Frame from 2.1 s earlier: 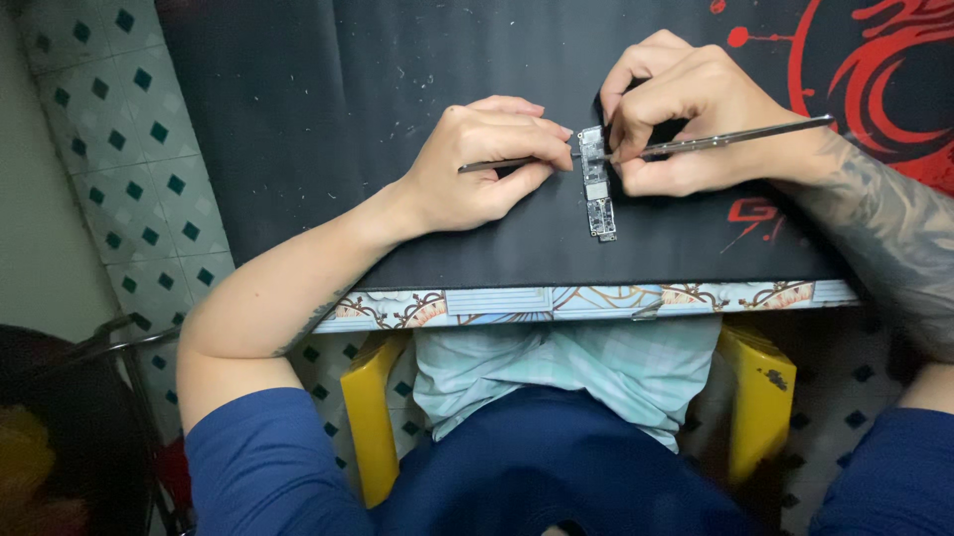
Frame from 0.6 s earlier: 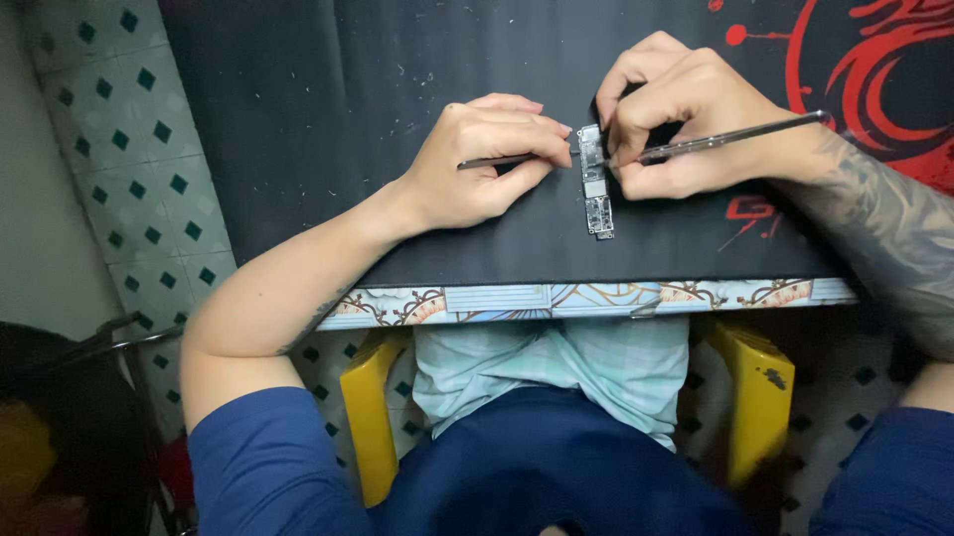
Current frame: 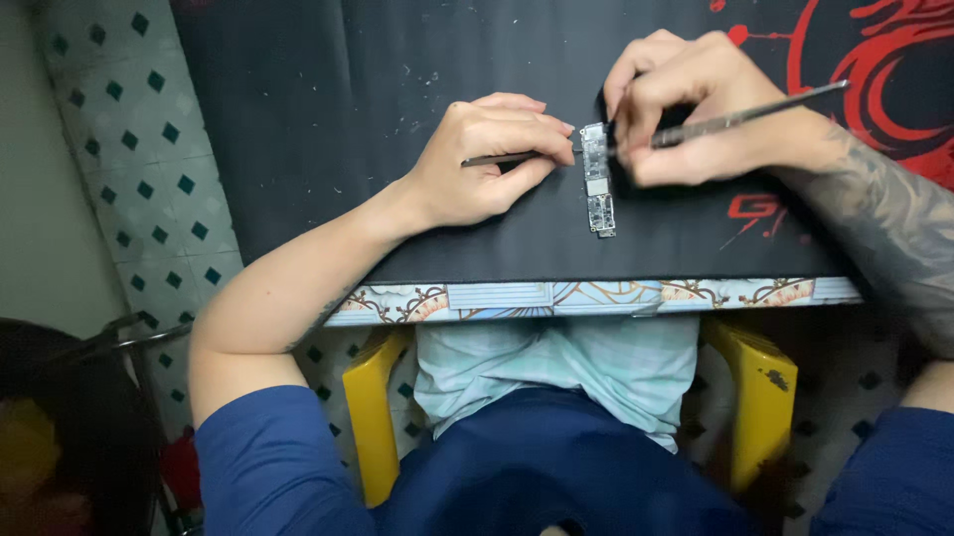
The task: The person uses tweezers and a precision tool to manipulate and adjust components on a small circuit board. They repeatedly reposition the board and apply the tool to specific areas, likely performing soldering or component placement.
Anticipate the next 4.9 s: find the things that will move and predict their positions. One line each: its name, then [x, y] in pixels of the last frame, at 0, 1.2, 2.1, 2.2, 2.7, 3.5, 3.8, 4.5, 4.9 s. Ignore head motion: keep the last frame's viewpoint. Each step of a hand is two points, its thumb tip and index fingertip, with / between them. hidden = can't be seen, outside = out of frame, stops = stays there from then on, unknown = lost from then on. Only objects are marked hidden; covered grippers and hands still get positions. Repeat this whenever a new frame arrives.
small circuit board: [598, 179] [577, 167] [595, 144] [597, 143] [593, 143] [596, 150] stops
black tweezers: [516, 156] [500, 169] [515, 140] [512, 143] stops
silver perforated tweezers: [726, 121] [687, 147] [729, 95] [722, 111] [695, 115] [695, 141] stops
left hand: [555, 154]/[567, 163] [555, 147]/[568, 149] [556, 129]/[561, 140] [552, 134]/[558, 148] [547, 143]/[555, 149] [536, 146]/[545, 160] stops
right hand: [614, 159]/[643, 159] [599, 159]/[625, 138] [648, 90]/[613, 84] [629, 108]/[621, 99] [598, 133]/[606, 128] [601, 166]/[636, 162] [595, 173]/[621, 170] [599, 170]/[629, 170] [602, 166]/[622, 167]

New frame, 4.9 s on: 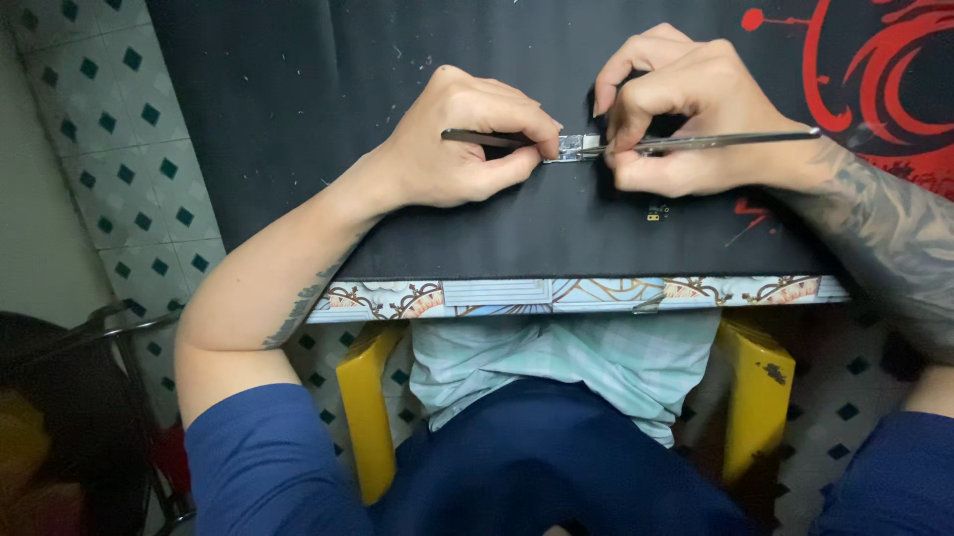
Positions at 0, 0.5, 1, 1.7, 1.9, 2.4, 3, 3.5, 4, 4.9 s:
black tweezers: [507, 140] [515, 168] [510, 164] [533, 204] [528, 188] [525, 176] stops
silver perforated tweezers: [702, 143] [683, 107] [730, 95] [672, 141] [677, 138] [688, 130] [725, 134] [731, 151] [717, 158] [716, 156]
left hand: [534, 142]/[551, 157] [555, 170]/[565, 178] [557, 164]/[567, 176] [574, 209]/[585, 222] [565, 188]/[579, 200] [560, 176]/[569, 192] stops
right hand: [607, 160]/[628, 163] [606, 127]/[609, 99] [632, 93]/[616, 75] [597, 139]/[593, 116] [600, 135]/[600, 108] [611, 113]/[612, 101] [614, 131]/[624, 117] [620, 181]/[633, 176] [616, 197]/[629, 188] [617, 192]/[634, 187]

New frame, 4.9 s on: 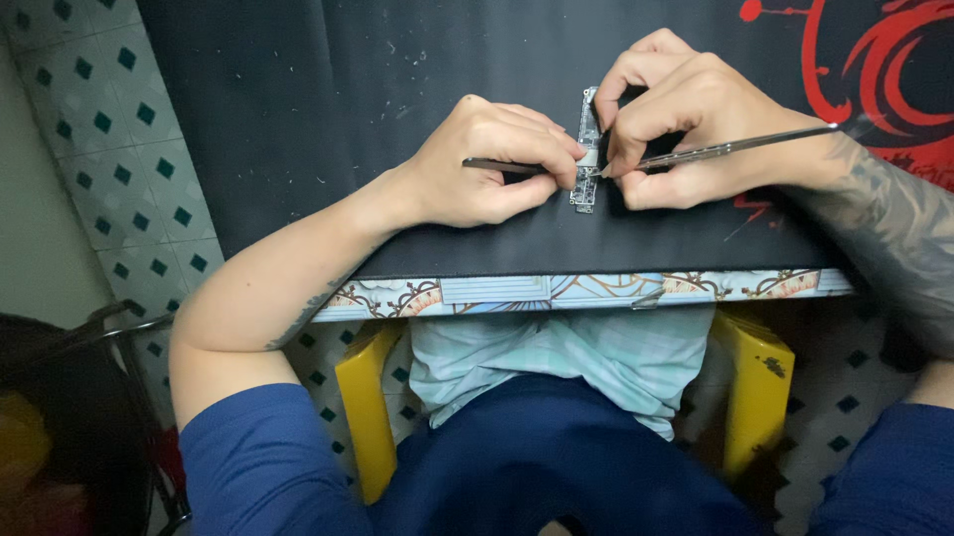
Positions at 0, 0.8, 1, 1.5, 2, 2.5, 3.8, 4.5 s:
silver perforated tweezers: [714, 150] [716, 150] [715, 150] [714, 149] [714, 144] [711, 153] [754, 109] [745, 122]
right hand: [615, 188]/[631, 183] [616, 182]/[629, 182] [616, 182]/[629, 182] [617, 182]/[630, 181] [617, 178]/[630, 178] [617, 187]/[627, 184] [631, 140]/[626, 145] [628, 171]/[639, 170]

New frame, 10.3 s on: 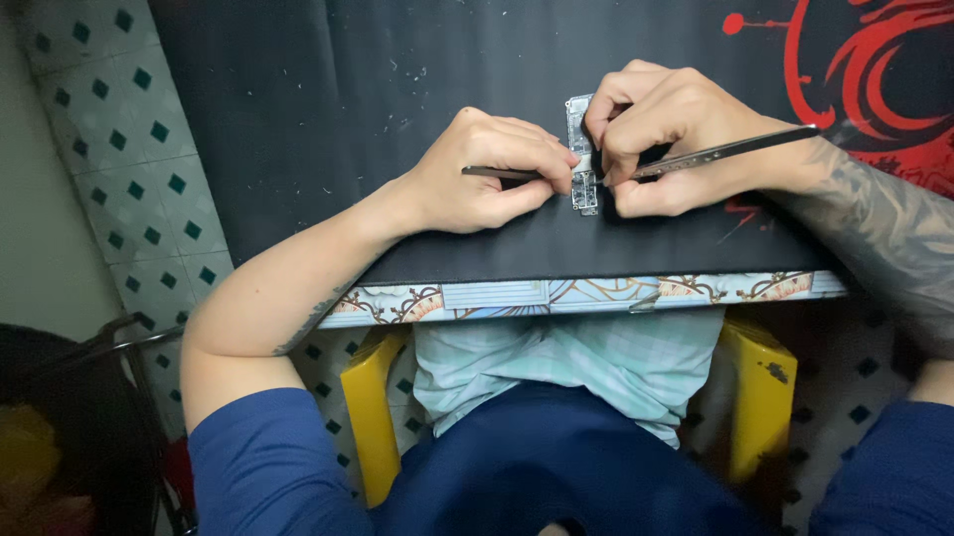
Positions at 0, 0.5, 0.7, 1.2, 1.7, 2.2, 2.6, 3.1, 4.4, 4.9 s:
small circuit board: [581, 155] [581, 155] [582, 155] [581, 156] [581, 158] [574, 152] [565, 128] [569, 130] [629, 166] [627, 157]
black tweezers: [520, 176] [520, 175] [520, 176] [521, 176] [517, 172] [476, 113] [459, 91] [470, 99] [490, 143] [530, 167]
silver perforated tweezers: [704, 156] [706, 153] [706, 153] [705, 150] [701, 119] [685, 143] [641, 152] [645, 173] [752, 62] [770, 65]
left hand: [547, 171]/[564, 192] [545, 173]/[562, 190] [547, 173]/[564, 190] [547, 173]/[564, 190] [554, 176]/[563, 191] [537, 116]/[528, 108] [516, 72]/[507, 69] [524, 85]/[519, 80] [541, 123]/[551, 133] [590, 141]/[603, 155]
right hand: [609, 197]/[629, 196] [610, 189]/[634, 194] [607, 191]/[635, 196] [611, 180]/[634, 183] [604, 131]/[584, 122] [587, 149]/[595, 133] [582, 150]/[566, 134] [582, 161]/[567, 152] [696, 6]/[621, 21] [653, 85]/[662, 71]

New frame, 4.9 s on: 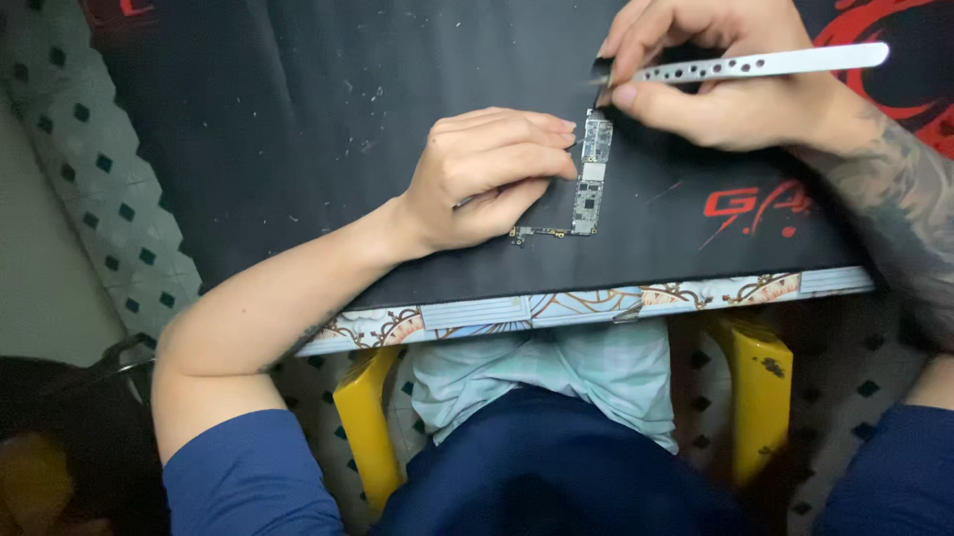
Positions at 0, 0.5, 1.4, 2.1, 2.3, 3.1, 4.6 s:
small circuit board: [592, 176] [592, 174] [591, 174] [588, 180] [589, 180] [591, 180] [576, 154]
silver perforated tweezers: [738, 67] [732, 99] [731, 104] [733, 96] [733, 97] [689, 123] [730, 104]
left hand: [552, 160]/[567, 174] [555, 173]/[572, 181] [552, 167]/[567, 185] [546, 172]/[565, 189] [546, 171]/[569, 188] [532, 151]/[543, 166] [552, 167]/[570, 173]
right hand: [617, 93]/[625, 78] [633, 152]/[650, 146] [627, 151]/[645, 153] [627, 139]/[649, 140] [625, 146]/[646, 142] [615, 154]/[588, 138] [610, 157]/[646, 155]

